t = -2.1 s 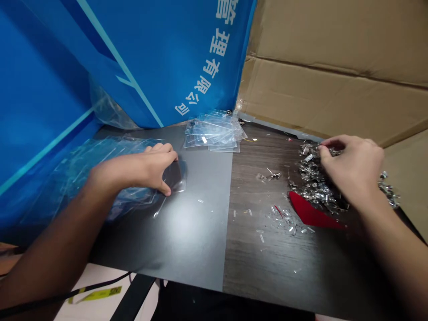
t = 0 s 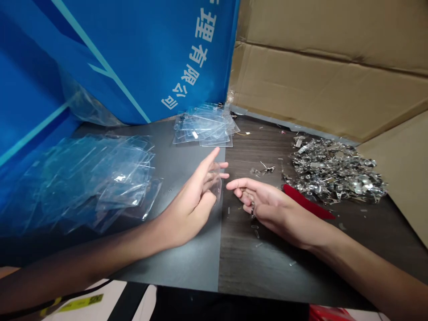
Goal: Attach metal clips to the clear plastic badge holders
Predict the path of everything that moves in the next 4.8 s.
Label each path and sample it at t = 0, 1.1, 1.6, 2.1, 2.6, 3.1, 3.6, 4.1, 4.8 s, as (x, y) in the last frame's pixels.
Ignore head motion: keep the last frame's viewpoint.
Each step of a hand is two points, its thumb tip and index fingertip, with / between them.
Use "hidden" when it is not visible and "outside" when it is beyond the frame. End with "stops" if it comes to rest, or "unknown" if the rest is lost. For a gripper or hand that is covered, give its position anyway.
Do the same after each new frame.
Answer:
clear plastic badge holder: (213, 185) (220, 194) (221, 197) (221, 195) (223, 198) (222, 194) stops
silver metal clip: (253, 210) (249, 201) (244, 200) (242, 198) (240, 204) (239, 207) (240, 202) stops
left hand: (216, 196)/(219, 150) (225, 191)/(225, 171) (228, 189)/(219, 174) (227, 186)/(216, 171) (230, 192)/(223, 175) (233, 201)/(226, 170) (241, 204)/(219, 164) (239, 203)/(215, 165) (233, 201)/(221, 168)
right hand: (245, 216)/(227, 190) (237, 193)/(237, 197) (228, 205)/(235, 216) (235, 198)/(253, 216) (232, 204)/(250, 221) (241, 208)/(222, 202) (243, 209)/(219, 197) (236, 209)/(224, 202) (243, 201)/(238, 205)

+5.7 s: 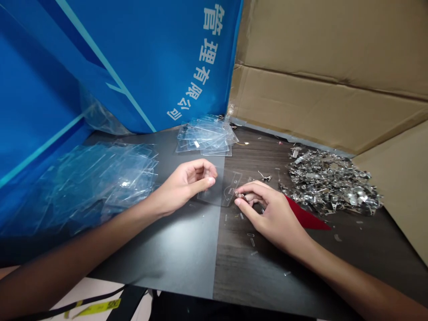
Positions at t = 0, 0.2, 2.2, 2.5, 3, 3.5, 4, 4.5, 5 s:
clear plastic badge holder: (218, 187) (218, 171) hidden hidden hidden hidden hidden hidden hidden
silver metal clip: (241, 195) (239, 185) hidden hidden hidden hidden hidden hidden hidden
clear plastic badge holder: hidden hidden hidden hidden (148, 174) (199, 195) (224, 211) (222, 208) (218, 211)
silver metal clip: (265, 177) hidden hidden hidden hidden (251, 181) (243, 200) (237, 208) (231, 212)
left hand: (222, 179)/(212, 180) (222, 166)/(209, 163) (139, 191)/(145, 154) (139, 190)/(147, 159) (156, 175)/(159, 168) (200, 175)/(190, 179) (207, 197)/(212, 214) (231, 212)/(218, 202) (222, 219)/(210, 195)
right hand: (238, 200)/(234, 198) (244, 195)/(236, 185) (261, 181)/(260, 185) (261, 181)/(260, 185) (262, 180)/(260, 185) (252, 186)/(250, 189) (228, 206)/(241, 212) (224, 211)/(236, 219) (225, 212)/(230, 224)

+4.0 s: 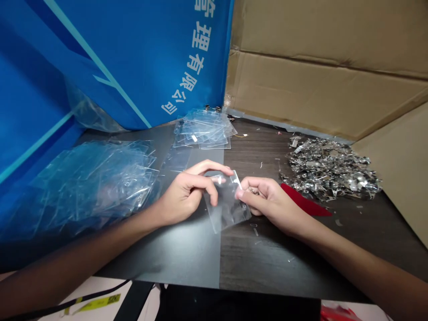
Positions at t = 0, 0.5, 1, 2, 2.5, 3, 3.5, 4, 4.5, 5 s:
clear plastic badge holder: (226, 202) (224, 199) (219, 203) (220, 201) (221, 199) (222, 200) (219, 197) (218, 196) (220, 201) (218, 195)
silver metal clip: (245, 190) (239, 198) (234, 202) (234, 203) (234, 203) (232, 214) (232, 205) (234, 192) (235, 204) (237, 204)
left hand: (207, 189)/(214, 207) (233, 203)/(220, 194) (224, 211)/(211, 187) (229, 196)/(222, 176) (230, 198)/(221, 175) (234, 210)/(224, 178) (228, 197)/(218, 173) (224, 190)/(219, 173) (229, 198)/(225, 179) (232, 201)/(220, 174)
right hand: (230, 197)/(243, 203) (226, 202)/(239, 209) (227, 204)/(232, 215) (230, 205)/(233, 221) (228, 206)/(232, 222) (228, 209)/(235, 229) (227, 205)/(229, 221) (233, 196)/(233, 206) (228, 206)/(229, 213) (232, 207)/(237, 220)

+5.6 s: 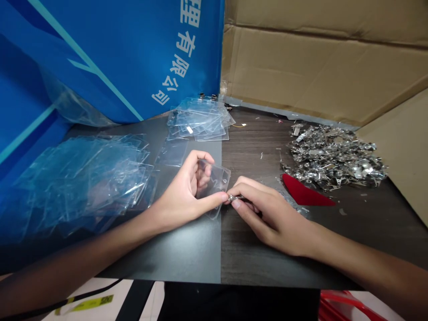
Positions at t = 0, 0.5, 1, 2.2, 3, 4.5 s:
clear plastic badge holder: (213, 189) (215, 188) (219, 186) (201, 111) hidden hidden
silver metal clip: (234, 199) (237, 196) (244, 196) hidden hidden hidden
clear plastic badge holder: (172, 153) (172, 153) (172, 153) (172, 153) (177, 160) (213, 182)
left hand: (230, 198)/(213, 167) (232, 197)/(212, 166) (220, 179)/(212, 158) (209, 116)/(200, 111) (167, 176)/(170, 158) (206, 190)/(208, 151)
right hand: (234, 204)/(232, 212) (232, 202)/(233, 210) (236, 198)/(245, 210) (303, 131)/(296, 127) (290, 139)/(289, 143) (283, 141)/(282, 139)

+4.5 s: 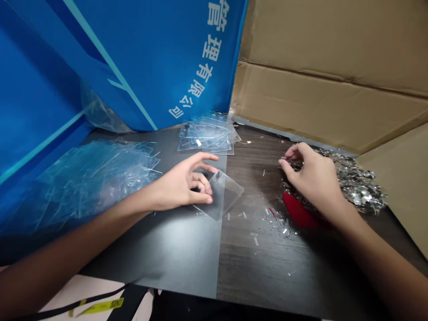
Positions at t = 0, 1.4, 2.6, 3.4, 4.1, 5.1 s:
clear plastic badge holder: (219, 194) (224, 198) (213, 204) (207, 222) (209, 203) (222, 206)
silver metal clip: (284, 161) (269, 172) hidden (249, 198) (244, 192) (237, 211)
left hand: (212, 201)/(216, 165) (228, 201)/(222, 184) (224, 197)/(232, 175) (234, 219)/(253, 203) (227, 203)/(243, 189) (232, 200)/(222, 180)
right hand: (285, 161)/(285, 160) (265, 170)/(258, 164) (244, 202)/(232, 184) (245, 205)/(230, 177) (246, 193)/(244, 201) (234, 212)/(242, 232)

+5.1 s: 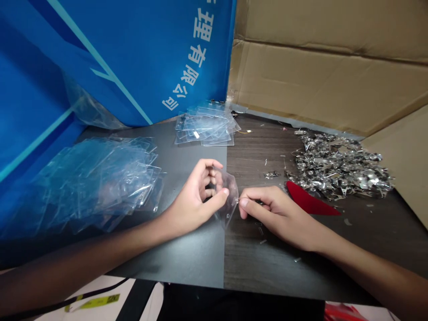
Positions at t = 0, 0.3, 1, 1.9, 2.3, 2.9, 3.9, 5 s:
clear plastic badge holder: (224, 198) (225, 200) (223, 196) (224, 196) (225, 195) (221, 165) (213, 117) (213, 117)
silver metal clip: (239, 202) (238, 202) (238, 213) (241, 209) (242, 206) (236, 172) hidden hidden
silver metal clip: (272, 175) (272, 175) (272, 175) (272, 175) (272, 175) hidden (270, 174) (261, 178)
left hand: (233, 191)/(222, 171) (236, 194)/(219, 177) (235, 209)/(225, 177) (237, 202)/(219, 171) (239, 205)/(219, 172) (223, 152)/(211, 153) (150, 177)/(147, 157) (127, 152)/(147, 150)
right hand: (237, 203)/(246, 222) (234, 204)/(243, 223) (235, 215)/(243, 233) (233, 221)/(248, 228) (236, 211)/(259, 223) (247, 188)/(242, 164) (274, 175)/(273, 178) (262, 179)/(246, 172)

